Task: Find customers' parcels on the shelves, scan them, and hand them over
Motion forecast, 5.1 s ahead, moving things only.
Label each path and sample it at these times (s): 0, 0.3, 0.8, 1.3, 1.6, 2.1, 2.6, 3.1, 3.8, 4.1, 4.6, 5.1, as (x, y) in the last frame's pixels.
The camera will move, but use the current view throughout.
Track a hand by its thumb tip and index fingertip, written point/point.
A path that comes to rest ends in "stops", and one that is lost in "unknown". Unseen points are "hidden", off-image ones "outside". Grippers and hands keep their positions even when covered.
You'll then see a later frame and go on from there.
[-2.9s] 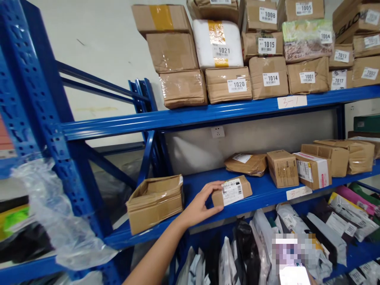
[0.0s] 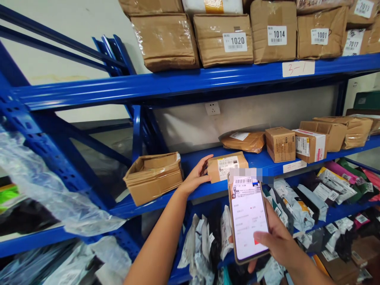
smartphone: (249, 219) (248, 220) (232, 223) (231, 224) (229, 225) (227, 230) (229, 225) (230, 229) (232, 225) (230, 226) (231, 226) (235, 224)
right hand: (251, 236)/(247, 197) (242, 254)/(247, 198) (223, 267)/(231, 202) (229, 237)/(231, 202) (229, 257)/(228, 204) (227, 263)/(225, 208) (227, 259)/(228, 203) (228, 265)/(228, 204) (222, 269)/(233, 202) (220, 280)/(231, 205) (219, 280)/(232, 204) (224, 280)/(236, 201)

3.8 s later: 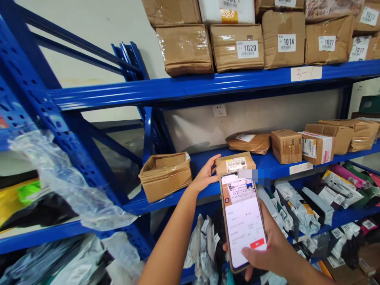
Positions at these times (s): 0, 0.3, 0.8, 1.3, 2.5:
smartphone: (244, 221) (242, 222) (243, 221) (247, 219) (261, 213)
right hand: (238, 259)/(243, 199) (236, 270)/(241, 202) (236, 269)/(242, 201) (240, 270)/(246, 198) (266, 240)/(258, 196)

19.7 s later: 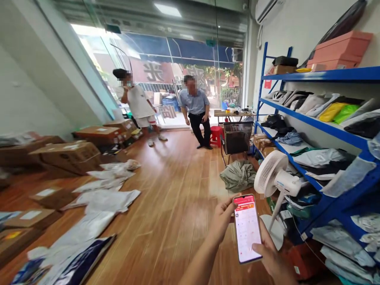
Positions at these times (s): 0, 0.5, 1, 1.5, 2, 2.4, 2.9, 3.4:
smartphone: (248, 228) (209, 186) (194, 155) (187, 150) (177, 145) (171, 146) (166, 145) (163, 141)
right hand: (252, 244)/(247, 216) (213, 183)/(208, 182) unknown

